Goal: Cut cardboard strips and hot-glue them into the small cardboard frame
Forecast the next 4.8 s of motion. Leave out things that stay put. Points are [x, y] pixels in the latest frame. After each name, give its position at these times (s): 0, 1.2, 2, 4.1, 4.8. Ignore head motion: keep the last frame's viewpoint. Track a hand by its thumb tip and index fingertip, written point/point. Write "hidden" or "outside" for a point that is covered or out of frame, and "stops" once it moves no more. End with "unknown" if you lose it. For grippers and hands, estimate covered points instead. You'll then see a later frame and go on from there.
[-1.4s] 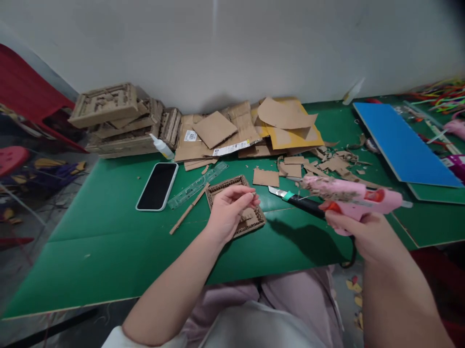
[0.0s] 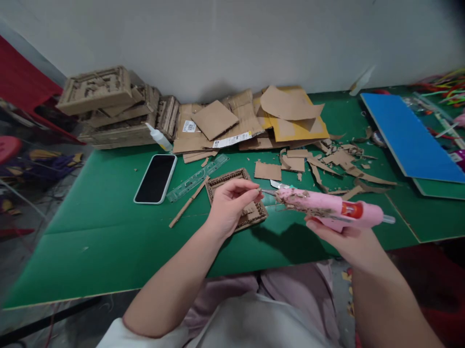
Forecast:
pink hot glue gun: [339, 210] [339, 210] [339, 209] hidden [346, 191]
tiny cardboard strip: [266, 191] [267, 193] [267, 192] [240, 178] [233, 179]
left hand: [261, 191]/[255, 187] [261, 193]/[254, 189] [261, 193]/[255, 189] [236, 182]/[232, 178] [223, 179]/[228, 180]
right hand: [307, 221]/[306, 216] [308, 221]/[307, 219] [308, 222]/[311, 224] unknown

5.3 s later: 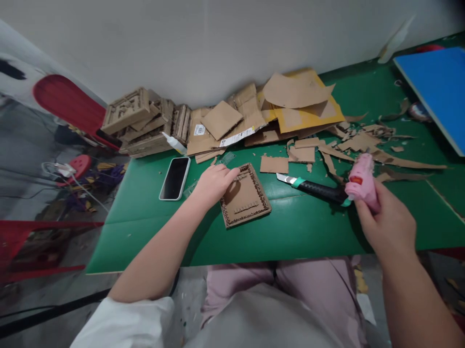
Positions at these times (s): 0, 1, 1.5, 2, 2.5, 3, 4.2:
pink hot glue gun: [362, 183] [356, 183] [351, 184] stops
small cardboard frame: [243, 196] [243, 196] [248, 198] [252, 199] [254, 197] [251, 196] [250, 196]
tiny cardboard strip: [240, 174] [238, 178] [238, 178] hidden hidden hidden [224, 186]
left hand: [231, 176]/[237, 174] [230, 174]/[230, 173] [225, 180]/[228, 174] [227, 189]/[229, 174] [227, 188]/[230, 175] [228, 188]/[229, 175] [220, 187]/[218, 182]
right hand: [355, 197]/[367, 179] [352, 198]/[364, 180] [356, 192]/[372, 174] [237, 185]/[241, 184] [236, 184]/[241, 185] [235, 183]/[237, 184] [223, 187]/[222, 186]

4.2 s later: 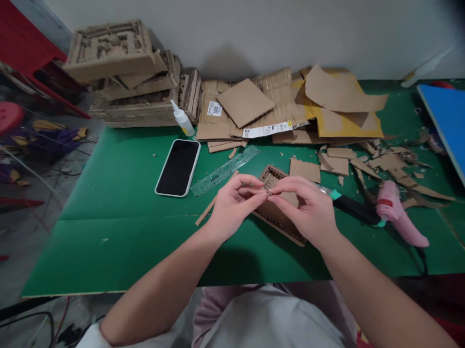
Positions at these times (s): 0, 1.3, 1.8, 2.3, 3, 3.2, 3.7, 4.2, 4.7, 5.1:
left hand: [268, 195]/[259, 186] [268, 199]/[258, 180] [264, 195]/[255, 174] [247, 182]/[249, 173] [248, 184]/[252, 174] [248, 183]/[253, 174] [248, 185]/[254, 175] [252, 188]/[258, 181] [250, 185]/[255, 177] [250, 183]/[254, 175]
right hand: [271, 196]/[271, 195] [274, 201]/[269, 198] [270, 199]/[266, 196] [273, 185]/[271, 185] [265, 186]/[264, 187] [265, 186]/[265, 188] [266, 185]/[270, 190] [265, 184]/[269, 192] [268, 184]/[268, 185] [264, 187]/[267, 189]

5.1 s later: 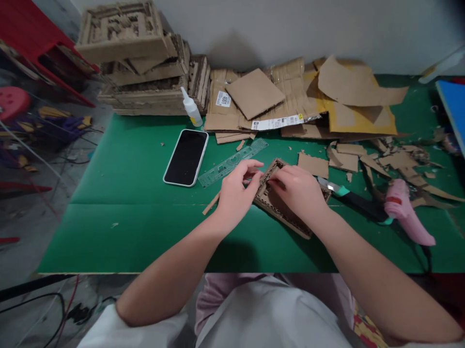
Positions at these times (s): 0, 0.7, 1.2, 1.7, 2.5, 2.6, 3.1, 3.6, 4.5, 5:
small cardboard frame: [291, 198] [291, 198] [291, 198] [291, 198] [291, 198] [291, 198] [291, 198] [290, 199] [284, 202] [283, 202]
left hand: [259, 175]/[263, 167] [238, 159]/[235, 151] [258, 176]/[263, 173] [263, 181]/[265, 180] [262, 182]/[267, 180] [262, 182]/[267, 179] [263, 183]/[266, 177] [262, 184]/[266, 175] [269, 173]/[278, 171] [257, 160]/[266, 156]
right hand: [272, 180]/[274, 183] [284, 176]/[277, 175] [281, 185]/[269, 180] [278, 188]/[269, 182] [279, 188]/[269, 181] [282, 186]/[271, 178] [279, 188]/[268, 181] [308, 177]/[293, 167] [363, 236]/[355, 227] [405, 240]/[409, 226]

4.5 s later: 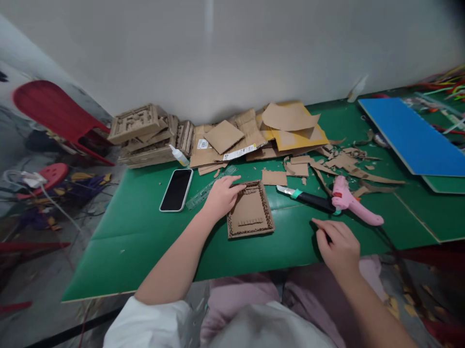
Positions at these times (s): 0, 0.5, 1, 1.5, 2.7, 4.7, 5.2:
pink hot glue gun: [347, 199] [347, 199] [349, 196] [417, 200] [408, 206] [414, 207] [414, 207]
small cardboard frame: [249, 210] [242, 192] stops
left hand: [236, 190]/[245, 187] [223, 182]/[231, 178] [190, 174]/[196, 164] [195, 174]/[201, 170] [196, 174]/[195, 164] [298, 223]/[296, 213] [279, 185]/[277, 178]
right hand: [321, 228]/[313, 221] [349, 224]/[345, 210] [353, 210]/[354, 197] [383, 216]/[392, 206] [399, 217]/[408, 218] unknown

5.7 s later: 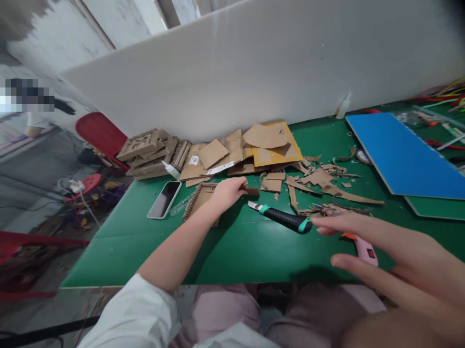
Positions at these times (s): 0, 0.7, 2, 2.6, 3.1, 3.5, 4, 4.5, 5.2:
small rectangular cardboard piece: [251, 191] [268, 187] [267, 180] [262, 182] [262, 189] [258, 233] [250, 243] [253, 239] [251, 238]
short narrow cardboard strip: hidden [243, 189] [247, 186] [246, 187] [246, 190] [248, 203] [251, 216] [253, 226] [250, 225]
left hand: [247, 193]/[245, 190] [244, 187]/[248, 187] [246, 176]/[244, 174] [244, 177]/[243, 174] [250, 185]/[246, 176] [255, 221]/[257, 194] [251, 229]/[264, 214] [266, 271]/[268, 254] [260, 266]/[266, 254]

